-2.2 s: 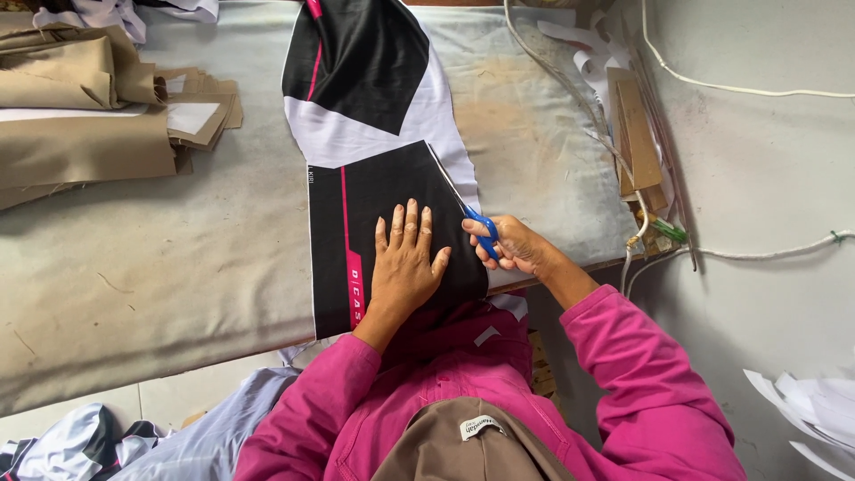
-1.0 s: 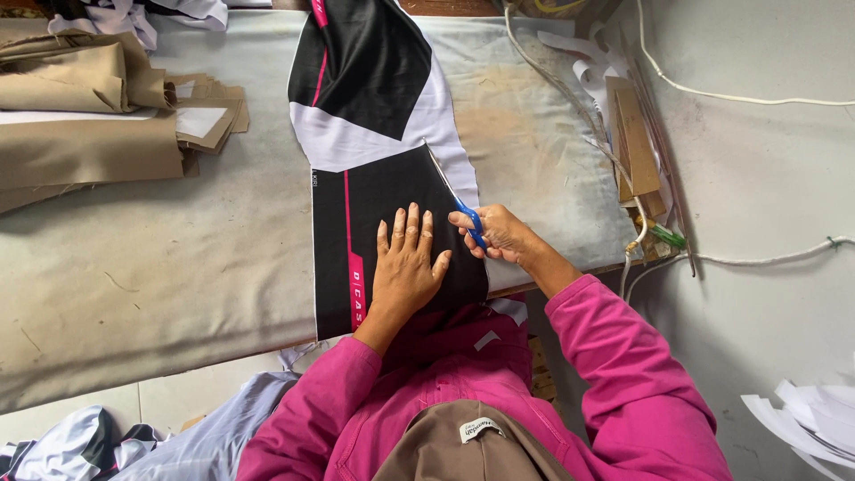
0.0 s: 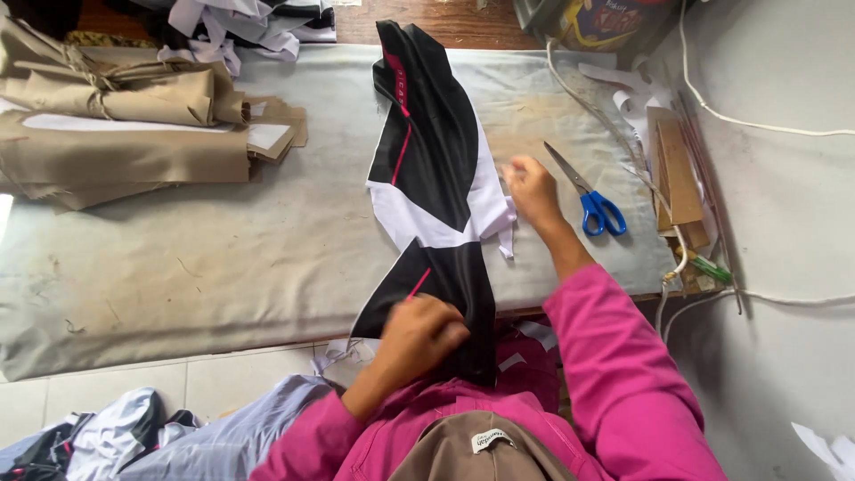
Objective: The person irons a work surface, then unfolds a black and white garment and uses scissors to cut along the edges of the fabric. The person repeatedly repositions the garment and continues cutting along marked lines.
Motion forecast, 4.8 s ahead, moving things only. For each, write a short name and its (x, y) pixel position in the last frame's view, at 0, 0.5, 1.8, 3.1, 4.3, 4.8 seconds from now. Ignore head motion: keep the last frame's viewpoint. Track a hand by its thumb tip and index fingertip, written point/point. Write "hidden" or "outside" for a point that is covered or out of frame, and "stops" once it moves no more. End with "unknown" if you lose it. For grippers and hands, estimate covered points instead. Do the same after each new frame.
blue-handled scissors: (589, 196) (589, 196) (589, 196) (589, 196) (565, 319) (532, 289)
black fabric panel with pink stripe: (434, 294) (427, 288) (368, 243) (379, 264) (346, 276) (346, 276)
black fabric panel with white margins: (430, 150) (456, 143) (535, 130) (525, 153) (508, 149) (508, 149)
left hand: (461, 332)/(452, 323) (367, 291)/(364, 292) (303, 190)/(298, 175) (308, 285)/(284, 276) (414, 272)/(385, 241) (409, 267)/(383, 241)
right hand: (507, 167)/(514, 161) (517, 142)/(515, 137) (679, 58)/(694, 47) (623, 225)/(631, 214) (567, 326)/(562, 327) (544, 295)/(551, 307)

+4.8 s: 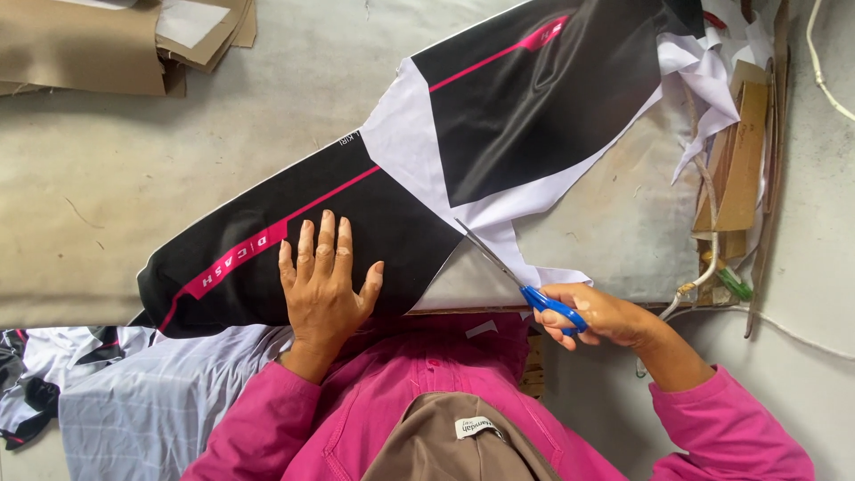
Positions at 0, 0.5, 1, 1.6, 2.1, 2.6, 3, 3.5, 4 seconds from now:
blue-handled scissors: (526, 289) (520, 278) (523, 275) (507, 268) (503, 267) (490, 260) (482, 256) (464, 244) (458, 242)
left hand: (379, 261)/(347, 222) (376, 260)/(345, 221) (378, 261)/(346, 222) (393, 270)/(347, 221) (393, 272)/(347, 220) (392, 273)/(346, 221) stops
right hand: (540, 316)/(544, 323) (533, 301)/(538, 309) (534, 300)/(546, 306) (515, 292)/(529, 298) (509, 291)/(526, 297) (497, 284)/(511, 291) (488, 279)/(504, 288) (470, 268)/(483, 277) (464, 269)/(481, 274)

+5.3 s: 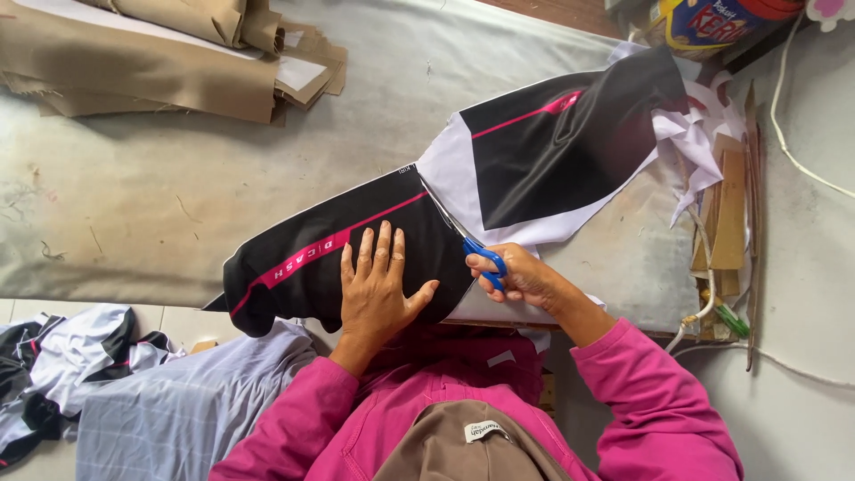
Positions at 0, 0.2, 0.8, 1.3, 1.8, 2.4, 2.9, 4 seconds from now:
blue-handled scissors: (469, 242) (461, 259) (430, 291) (449, 301) (619, 266) (601, 279) (687, 271) (775, 300)
black fabric panel with pink stripe: (347, 254) (347, 254) (347, 254) (347, 254) (378, 264) outside hidden hidden
left hand: (436, 281)/(402, 232) (434, 283)/(401, 234) (431, 287)/(399, 238) (425, 287)/(396, 241) (364, 290)/(360, 288) outside (295, 250)/(299, 239) (266, 237)/(267, 229)
right hand: (467, 257)/(475, 274) (458, 260)/(465, 277) (435, 256)/(441, 275) (442, 256)/(446, 274) (581, 236)/(579, 252) (585, 247)/(581, 257) (672, 267)/(678, 262) (571, 243)/(582, 229)

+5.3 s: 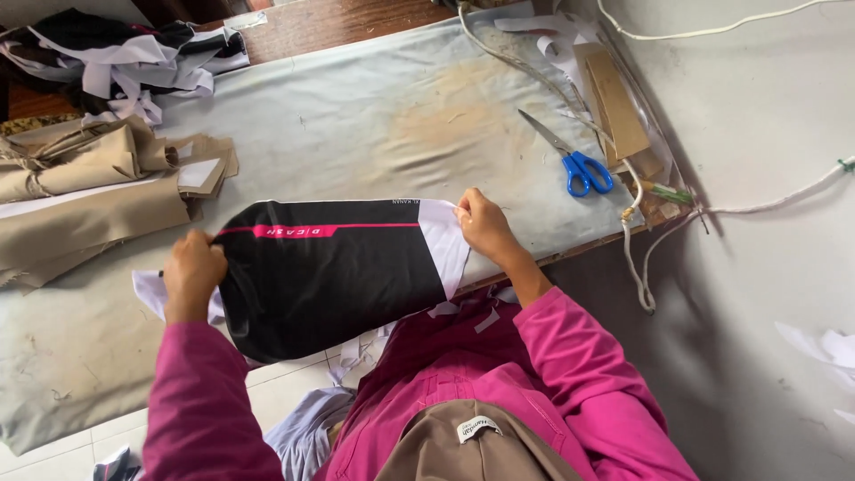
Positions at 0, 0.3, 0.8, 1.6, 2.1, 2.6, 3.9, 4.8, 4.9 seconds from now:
blue-handled scissors: (572, 159) (572, 159) (572, 159) (572, 159) (572, 159) (572, 159) (579, 197) (459, 344) (458, 342)
black fabric panel with white margins: (331, 270) (361, 193) (424, 181) (405, 221) (368, 215) (330, 88) (416, 168) stops
left hand: (215, 243)/(205, 244) (281, 48)/(281, 35) (427, 287)/(428, 267) (294, 387)/(297, 378) (196, 270)/(194, 256) (148, 199)/(134, 225) (375, 281)/(364, 253) (350, 283)/(336, 259) (349, 282)/(335, 259)
right hand: (459, 214)/(463, 212) (471, 261)/(465, 251) (490, 249)/(485, 249) (516, 170)/(518, 164) (513, 114)/(498, 111) outside (588, 226)/(595, 218) (439, 359)/(441, 371) (438, 358)/(441, 369)

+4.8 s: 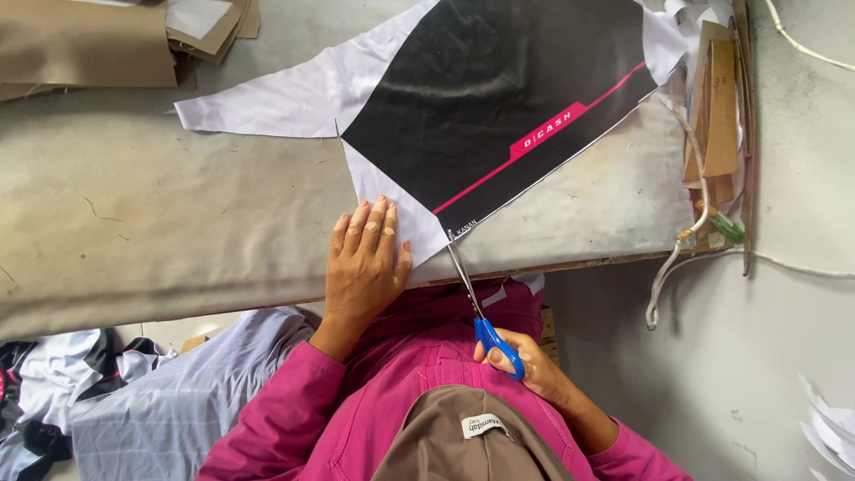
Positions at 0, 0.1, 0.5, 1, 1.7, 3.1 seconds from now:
blue-handled scissors: (481, 321) (478, 317) (484, 317) (486, 317) (485, 311) (496, 294)
right hand: (490, 353)/(477, 359) (485, 349)/(475, 355) (482, 344)/(480, 352) (484, 343)/(484, 354) (482, 339)/(483, 350) (502, 320)/(502, 335)

